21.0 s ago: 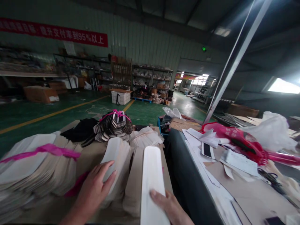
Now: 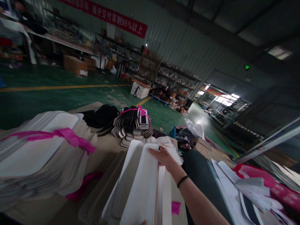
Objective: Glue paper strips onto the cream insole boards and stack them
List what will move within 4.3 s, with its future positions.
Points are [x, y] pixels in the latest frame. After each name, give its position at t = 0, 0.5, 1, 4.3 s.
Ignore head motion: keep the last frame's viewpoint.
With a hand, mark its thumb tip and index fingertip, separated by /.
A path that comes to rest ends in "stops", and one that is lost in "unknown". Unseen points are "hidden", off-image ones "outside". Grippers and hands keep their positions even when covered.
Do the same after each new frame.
stack of cream insole boards: [143, 186] [140, 190] [141, 190] [137, 190]
right hand: [149, 150]/[151, 151] [131, 174]/[151, 152] [135, 180]/[153, 155] [160, 187]/[159, 181]

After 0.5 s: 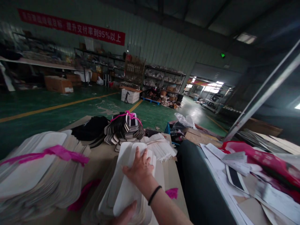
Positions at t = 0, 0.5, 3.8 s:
right hand: [122, 170]/[139, 148] [126, 174]/[141, 151] [150, 176]/[151, 172]

